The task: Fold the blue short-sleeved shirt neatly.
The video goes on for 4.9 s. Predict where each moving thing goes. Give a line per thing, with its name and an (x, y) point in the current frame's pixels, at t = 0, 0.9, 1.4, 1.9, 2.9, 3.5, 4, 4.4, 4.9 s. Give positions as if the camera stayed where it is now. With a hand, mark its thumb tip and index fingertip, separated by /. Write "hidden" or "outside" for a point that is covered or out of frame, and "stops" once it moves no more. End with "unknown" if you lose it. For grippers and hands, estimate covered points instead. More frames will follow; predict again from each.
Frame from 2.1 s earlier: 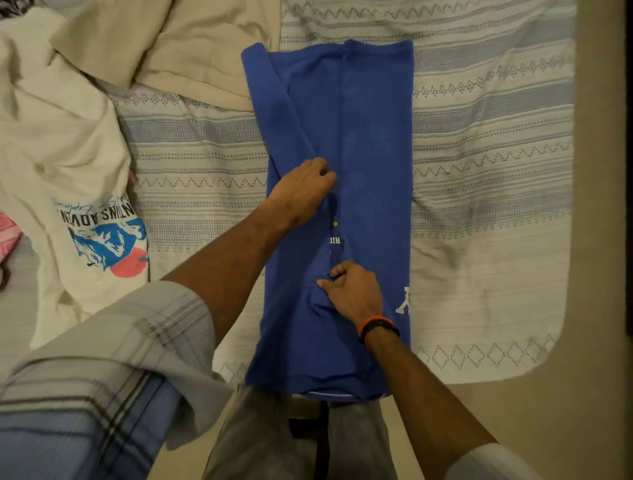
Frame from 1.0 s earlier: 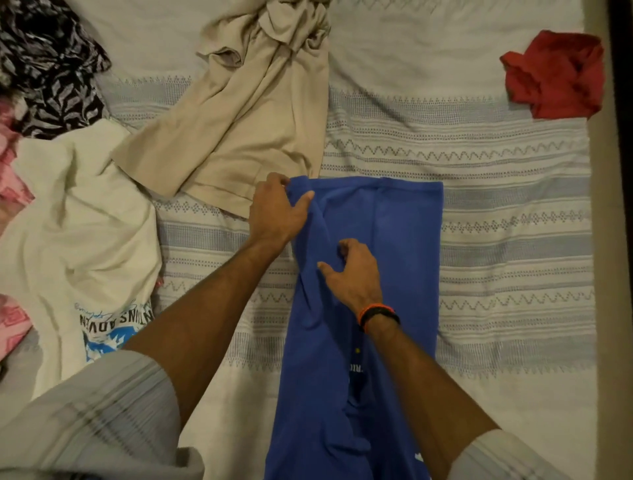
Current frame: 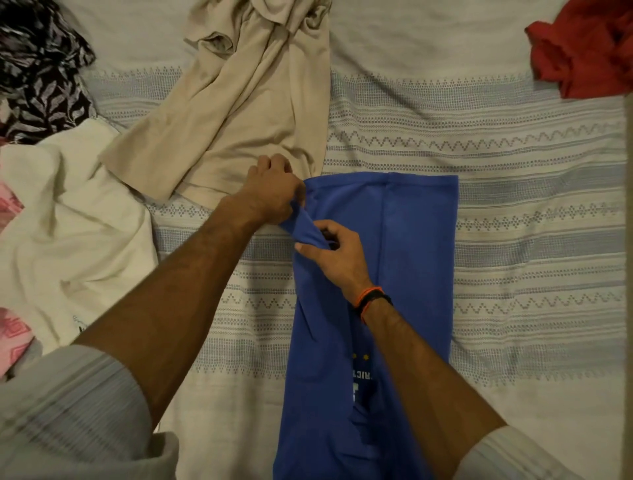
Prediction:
blue polo shirt: (358, 351) (364, 345) (365, 339) (366, 336) (375, 397) (365, 449) (365, 436) (362, 433) (365, 431)
left hand: (292, 204)/(304, 195) (310, 171)/(307, 180) (309, 175)/(299, 181) (315, 185)/(301, 176) (306, 247)/(306, 240) (277, 406)/(286, 400) (294, 404)/(294, 395) (331, 387)/(324, 388) (338, 404)/(337, 405)
right hand: (298, 242)/(304, 234) (356, 186)/(358, 185) (350, 189)/(362, 186) (379, 193)/(386, 187) (468, 262)/(472, 253) (457, 409)/(460, 404) (433, 396)/(439, 388) (401, 392)/(407, 386) (407, 406)/(409, 401)

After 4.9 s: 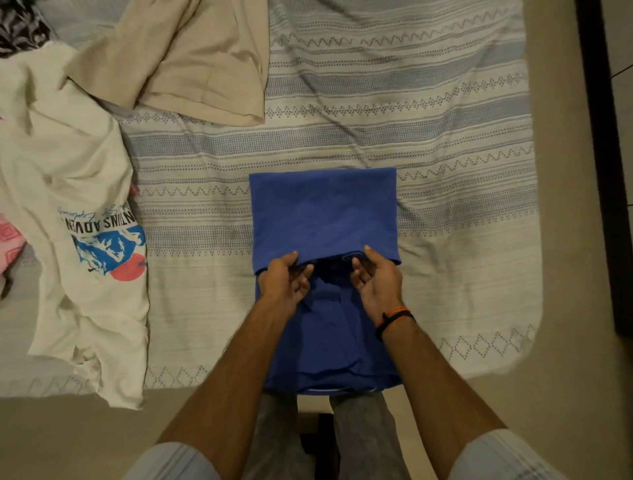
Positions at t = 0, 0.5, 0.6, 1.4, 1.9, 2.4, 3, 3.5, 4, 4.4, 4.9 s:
blue polo shirt: (326, 277) (326, 281) (326, 279) (325, 273) (326, 278) (319, 202) (321, 236) (319, 247) stops
left hand: (300, 258)/(301, 261) (307, 247)/(291, 215) (329, 257)/(305, 203) (303, 253)/(270, 178) (262, 185)/(255, 181) (228, 99)/(222, 96) (234, 267)/(245, 255) (252, 283)/(252, 271) (294, 294)/(269, 204) (298, 294)/(270, 203) (283, 227)/(256, 214)
right hand: (359, 251)/(361, 250) (355, 240)/(371, 224) (333, 232)/(358, 203) (347, 244)/(375, 170) (382, 193)/(389, 187) (404, 95)/(404, 92) (409, 258)/(397, 247) (375, 279)/(375, 271) (332, 281)/(353, 206) (324, 290)/(350, 205) (366, 224)/(373, 209)

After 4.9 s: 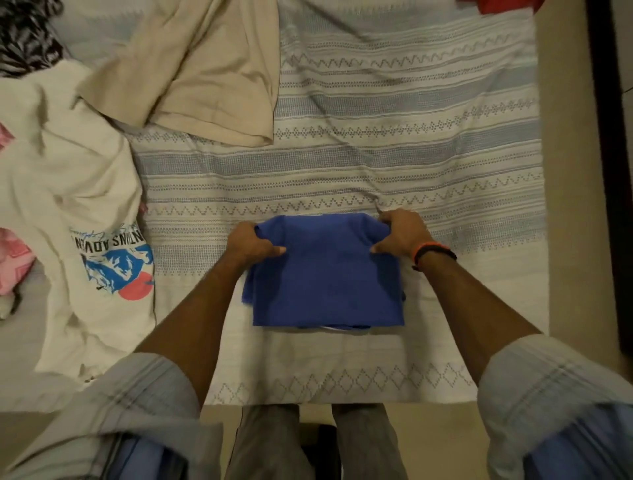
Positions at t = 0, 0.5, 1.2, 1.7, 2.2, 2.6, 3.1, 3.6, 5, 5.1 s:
blue polo shirt: (324, 270) (321, 195) (316, 261) (318, 262) (316, 252) (315, 251) (318, 249) (431, 267) (466, 334) (478, 323)
left hand: (289, 250)/(263, 234) (226, 211)/(229, 198) (257, 284)/(239, 274) (252, 230)/(235, 235) (233, 218)/(242, 217) (253, 235)/(233, 240) (276, 253)/(257, 239) (400, 273)/(375, 242) (447, 352)/(413, 316) (447, 351)/(412, 317)
right hand: (372, 248)/(380, 233) (417, 203)/(411, 194) (375, 282)/(389, 268) (377, 230)/(386, 235) (384, 204)/(373, 208) (365, 227)/(386, 231) (368, 246)/(379, 234) (512, 268)/(522, 255) (534, 368)/(542, 351) (535, 370)/(543, 353)

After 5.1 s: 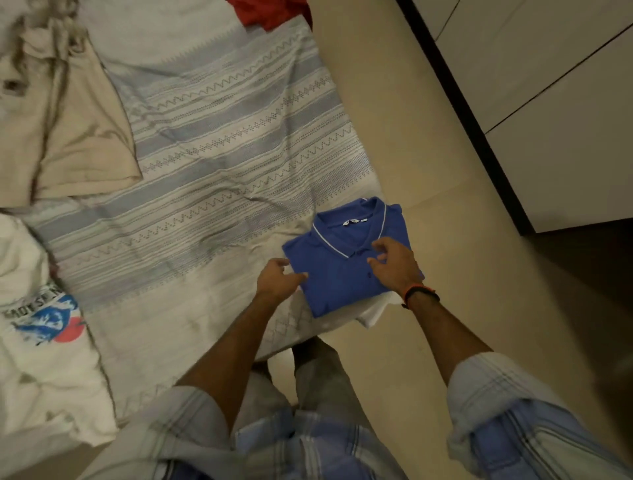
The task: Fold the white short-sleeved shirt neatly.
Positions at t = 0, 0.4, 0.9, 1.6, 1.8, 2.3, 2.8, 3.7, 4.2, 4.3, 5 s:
white shirt with mountain print: (44, 332) (44, 332) (44, 332) (5, 315) (23, 301) (11, 306) outside outside outside outside outside
left hand: (306, 273)/(283, 262) (223, 297)/(203, 292) (49, 402)/(44, 403) (12, 415)/(18, 406) (32, 404)/(32, 396) (5, 412)/(7, 406) outside outside unknown
right hand: (370, 261)/(376, 249) (285, 272)/(290, 259) (121, 344)/(124, 328) (57, 394)/(69, 371) (70, 380)/(80, 356) (74, 389)/(71, 372) outside outside outside outside unknown

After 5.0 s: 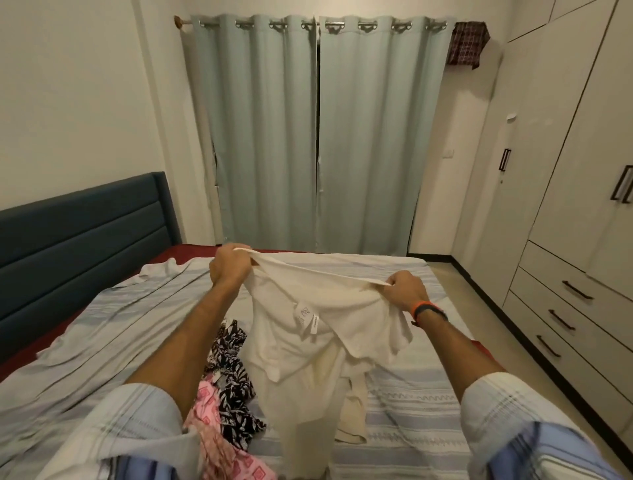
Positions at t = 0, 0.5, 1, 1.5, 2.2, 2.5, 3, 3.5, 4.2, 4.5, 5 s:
white shirt with mountain print: (316, 346) (307, 370) (308, 399) (305, 388) (295, 384) (296, 380) (309, 379) (310, 363) (312, 360) (309, 355) (311, 366)
left hand: (241, 255)/(253, 249) (247, 256)/(247, 254) (326, 313)/(314, 307) (298, 288)/(296, 305) (291, 278)/(288, 296) (278, 297)/(272, 309) (235, 306)/(228, 288) (238, 279)/(240, 268) (241, 272)/(232, 261) (243, 268)/(234, 271) (232, 263)/(222, 264)
right hand: (377, 287)/(387, 297) (367, 311)/(385, 312) (308, 307)/(316, 293) (320, 290)/(324, 301) (299, 318)/(310, 319) (331, 283)/(332, 300) (391, 279)/(393, 277) (400, 264)/(405, 257) (385, 275)/(389, 267) (388, 260)/(399, 275) (384, 285)/(390, 284)

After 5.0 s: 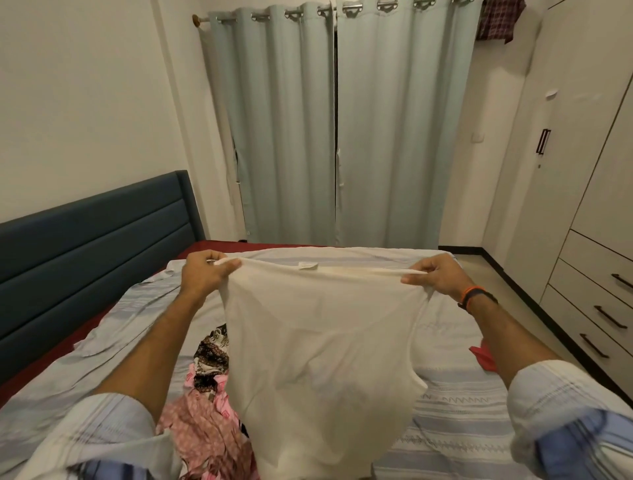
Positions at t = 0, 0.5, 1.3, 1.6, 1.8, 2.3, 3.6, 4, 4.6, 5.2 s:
white shirt with mountain print: (321, 368) (317, 351) (314, 309) (313, 322) (313, 316) (335, 293) (359, 411) outside outside outside
left hand: (239, 259)/(229, 262) (234, 233)/(228, 236) (218, 180)/(214, 185) (223, 203)/(216, 216) (225, 203)/(223, 206) (228, 176)/(228, 181) (248, 432)/(256, 441) outside outside outside
right hand: (401, 281)/(408, 281) (402, 244)/(409, 251) (401, 183)/(414, 202) (404, 209)/(417, 224) (408, 201)/(412, 214) (414, 168)/(411, 181) (484, 416)/(488, 445) outside outside outside

